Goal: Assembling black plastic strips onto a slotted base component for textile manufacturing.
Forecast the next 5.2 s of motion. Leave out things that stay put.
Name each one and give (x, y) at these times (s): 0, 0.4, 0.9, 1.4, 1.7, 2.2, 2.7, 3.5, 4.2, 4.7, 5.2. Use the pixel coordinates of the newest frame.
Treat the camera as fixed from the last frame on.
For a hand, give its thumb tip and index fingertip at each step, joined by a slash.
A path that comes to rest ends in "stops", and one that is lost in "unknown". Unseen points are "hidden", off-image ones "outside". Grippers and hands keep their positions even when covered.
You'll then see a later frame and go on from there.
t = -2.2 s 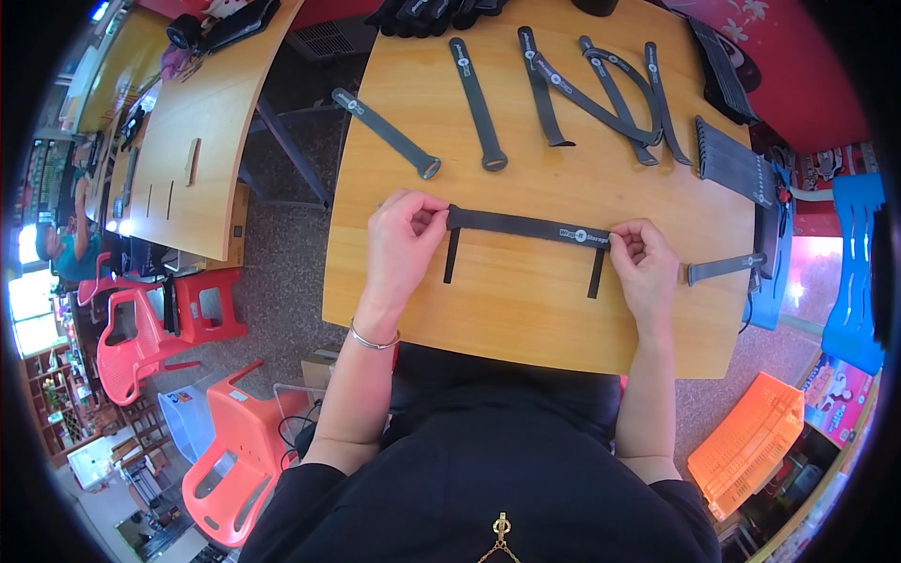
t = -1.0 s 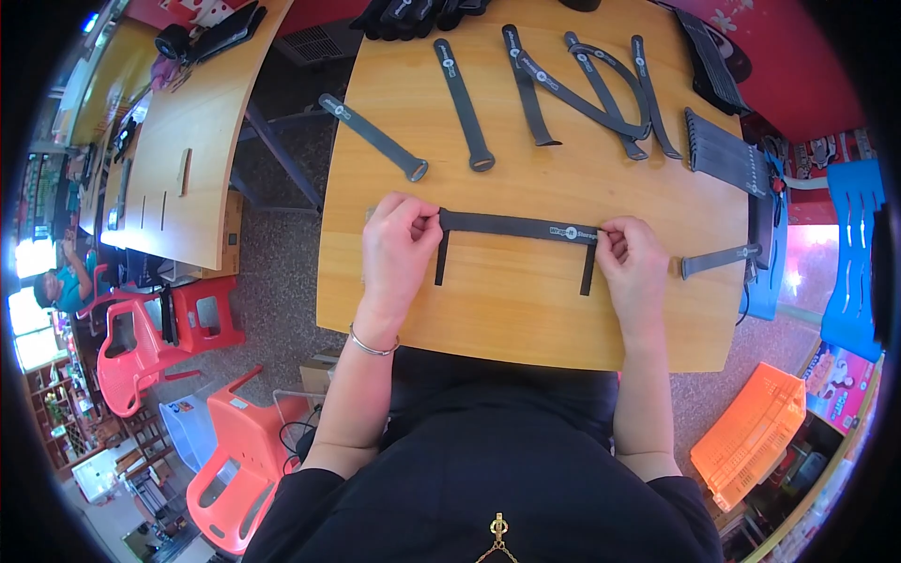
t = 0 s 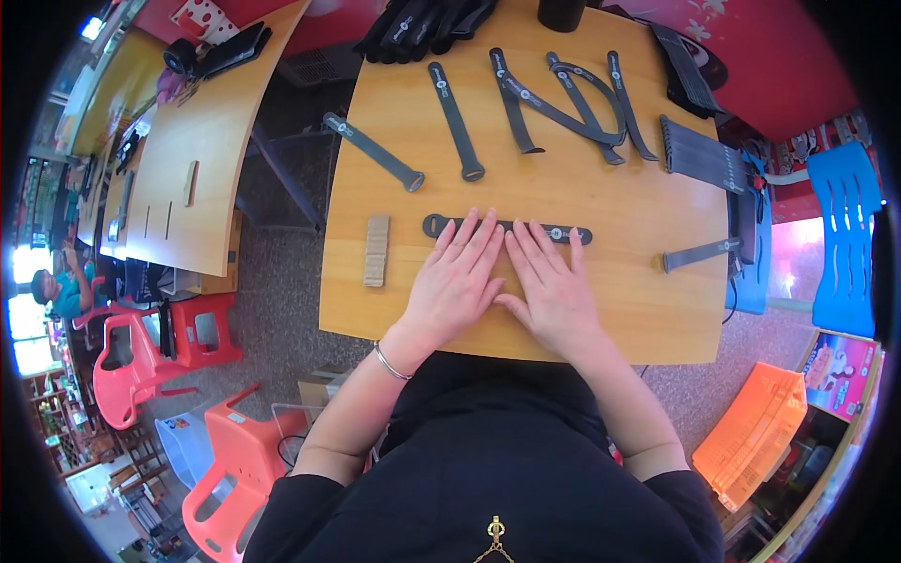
black strap with white logo: (701, 253) (701, 253) (701, 253) (698, 251) (602, 250) (516, 244) (514, 240) stops
left hand: (503, 278)/(502, 226) (512, 290)/(503, 227) (608, 267)/(595, 225) (668, 262)/(667, 244) (525, 246)/(529, 231) (431, 238)/(432, 230) (432, 231)/(432, 226) stops
right hand: (505, 294)/(520, 233) (566, 295)/(586, 237) (672, 256)/(681, 229) (735, 234)/(738, 225) (680, 250)/(678, 235) (607, 246)/(606, 237) (603, 244)/(604, 236) (599, 244)/(601, 236) stops

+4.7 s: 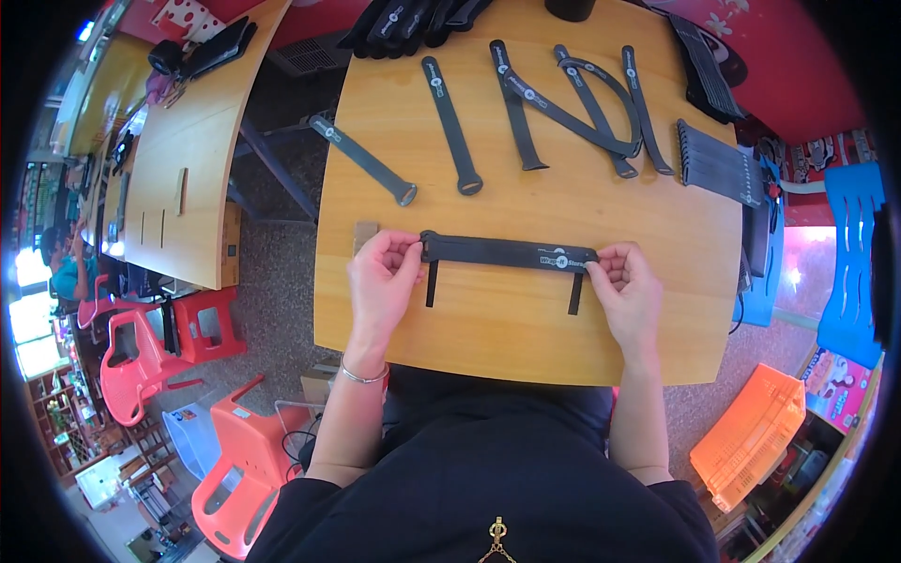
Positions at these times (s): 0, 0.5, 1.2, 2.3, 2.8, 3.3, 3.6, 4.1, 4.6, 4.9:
right hand: (596, 261)/(606, 253) (595, 261)/(607, 254) (595, 260)/(608, 254) (595, 261)/(610, 260) (595, 260)/(609, 260) (595, 259)/(608, 259) (595, 260)/(604, 259) (596, 260)/(601, 259) (529, 311)/(544, 255) (549, 329)/(576, 254)

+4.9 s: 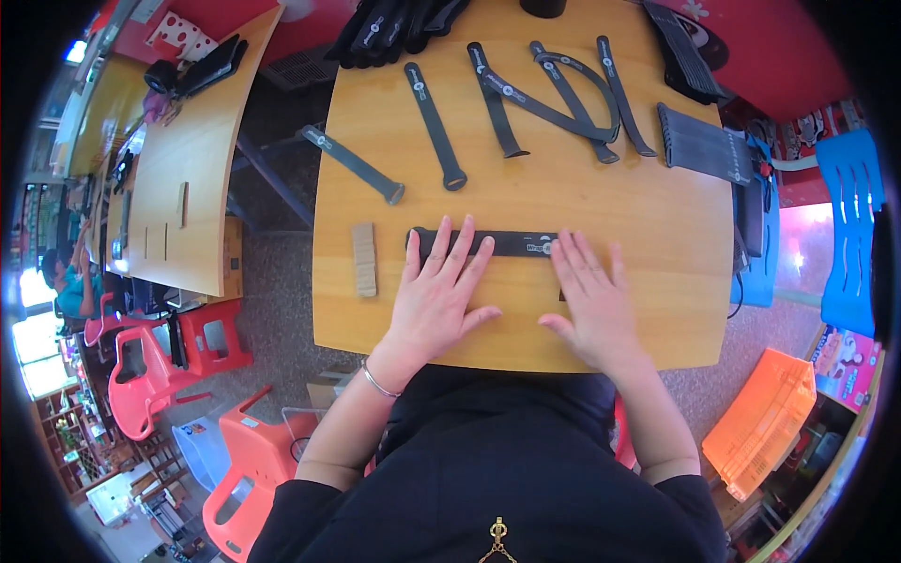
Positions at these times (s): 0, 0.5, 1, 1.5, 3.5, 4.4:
black strap with white logo: (494, 104) (494, 104) (494, 104) (478, 107) (495, 252) (494, 253)
left hand: (501, 306)/(490, 236) (505, 310)/(492, 236) (516, 198)/(507, 161) (462, 134)/(461, 133) (412, 245)/(414, 236) (412, 244)/(413, 237)
right hand: (542, 317)/(563, 241) (561, 309)/(591, 236) (614, 198)/(614, 168) (535, 148)/(532, 116) (590, 255)/(597, 249) (589, 254)/(596, 248)

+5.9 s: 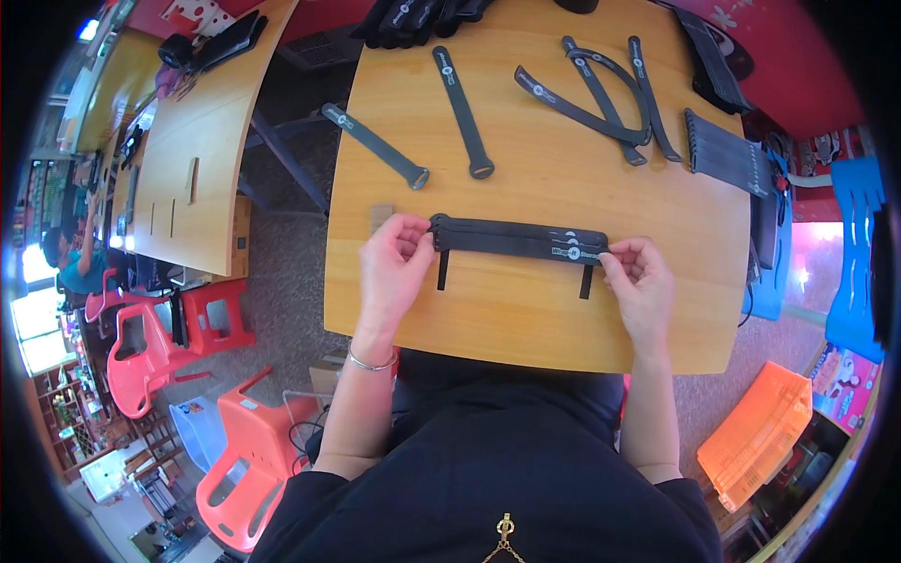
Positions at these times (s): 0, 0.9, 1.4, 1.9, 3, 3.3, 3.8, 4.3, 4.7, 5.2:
black strap with white logo: (517, 246) (516, 246) (516, 245) (517, 244) (516, 245) (516, 245) (517, 252) (527, 247) (529, 249) (533, 257)
left hand: (433, 233)/(432, 225) (432, 233)/(431, 227) (432, 233)/(431, 225) (432, 234)/(431, 226) (432, 233)/(430, 227) (435, 236)/(431, 227) (482, 271)/(484, 225) (520, 308)/(520, 237) (525, 313)/(520, 239) (524, 107)/(502, 72)
right hand: (609, 252)/(617, 247) (608, 252)/(615, 247) (608, 251)/(616, 247) (608, 249)/(616, 246) (607, 250)/(618, 241) (607, 250)/(619, 241) (583, 279)/(594, 238) (573, 320)/(598, 244) (585, 311)/(606, 242) (676, 136)/(673, 116)

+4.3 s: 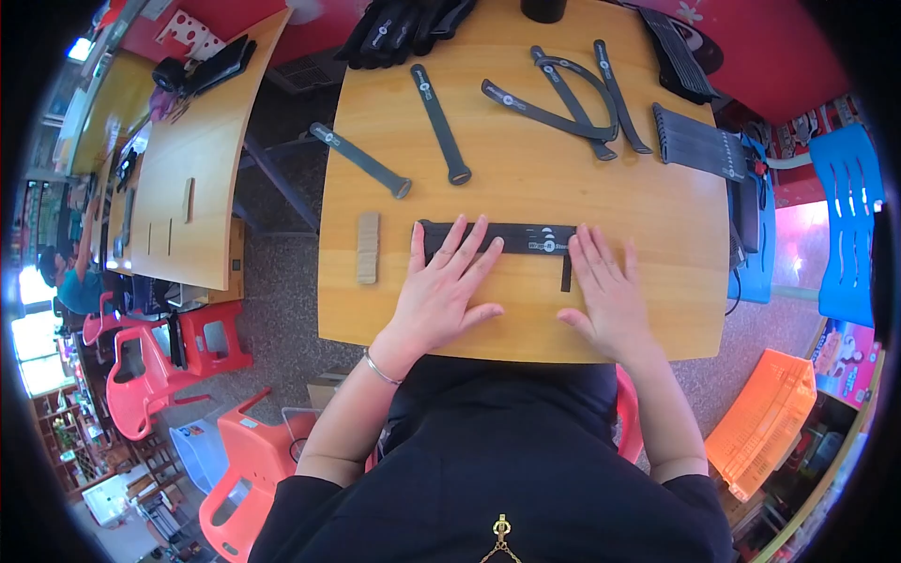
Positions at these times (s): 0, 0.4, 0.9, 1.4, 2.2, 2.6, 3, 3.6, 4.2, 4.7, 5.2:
black strap with white logo: (546, 117) (546, 117) (546, 117) (542, 111) (371, 209) (498, 281) (576, 152) (566, 24) (554, 280) (434, 325) (434, 275)
black strap with white logo: (572, 103) (572, 103) (572, 103) (572, 103) (572, 103) (572, 103) (663, 104) outside (505, 64) stops
black strap with white logo: (598, 84) (598, 84) (598, 84) (598, 84) (582, 116) (595, 126) (635, 119) (774, 153) (657, 162) (574, 286) (563, 183)
black strap with white logo: (618, 99) (618, 99) (618, 99) (618, 99) (638, 108) (660, 138) (678, 204) (774, 232) (753, 246) (786, 256) (685, 188)
left hand: (506, 306)/(501, 238) (510, 311)/(501, 240) (496, 116)/(475, 84) (491, 94)/(482, 91) (280, 206)/(262, 212) (559, 165)/(559, 143) (622, 169)/(626, 155) (547, 31)/(540, 34) (692, 198)/(652, 202) (485, 199)/(490, 238) (519, 121)/(523, 168)
right hand: (558, 315)/(577, 240) (570, 306)/(585, 237) (644, 130)/(640, 111) (580, 107)/(585, 101) (587, 134)/(582, 113) (592, 143)/(586, 135) (670, 99)/(623, 97) (770, 155)/(751, 136) (675, 188)/(673, 142) (826, 248)/(818, 227) (681, 212)/(698, 162)

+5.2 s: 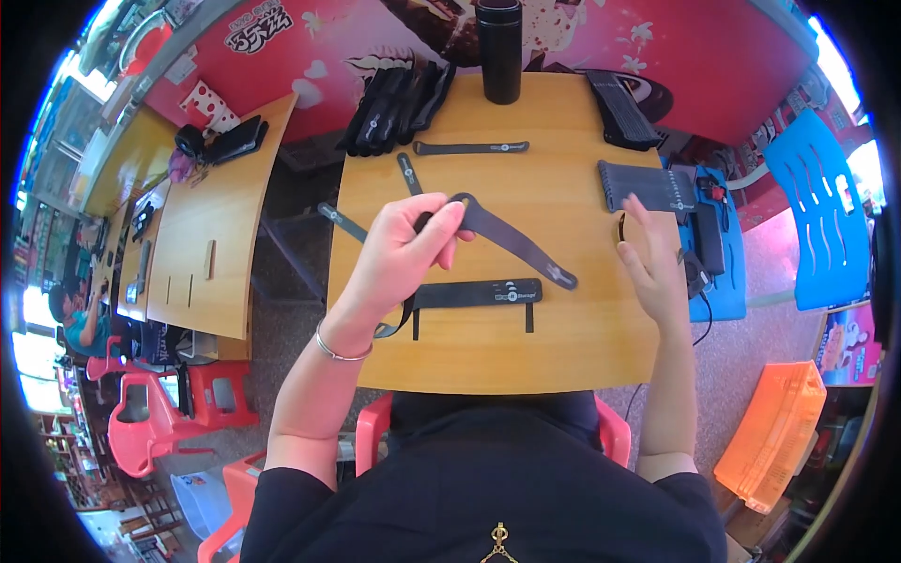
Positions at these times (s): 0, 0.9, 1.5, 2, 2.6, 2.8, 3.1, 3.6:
black strap with white logo: (407, 307) (465, 325) (484, 324) (481, 317) (476, 310) stops
black strap with white logo: (515, 242) (534, 205) stops
black strap with white logo: (622, 228) (631, 252) stops
left hand: (457, 202)/(465, 233) (422, 281)/(472, 247) (414, 324)/(417, 314) (407, 319)/(414, 306) (409, 310)/(411, 299) stops
right hand: (619, 249)/(628, 204) (481, 327)/(473, 300) (574, 325)/(578, 315) (562, 302)/(563, 294) (556, 300)/(556, 297) stops

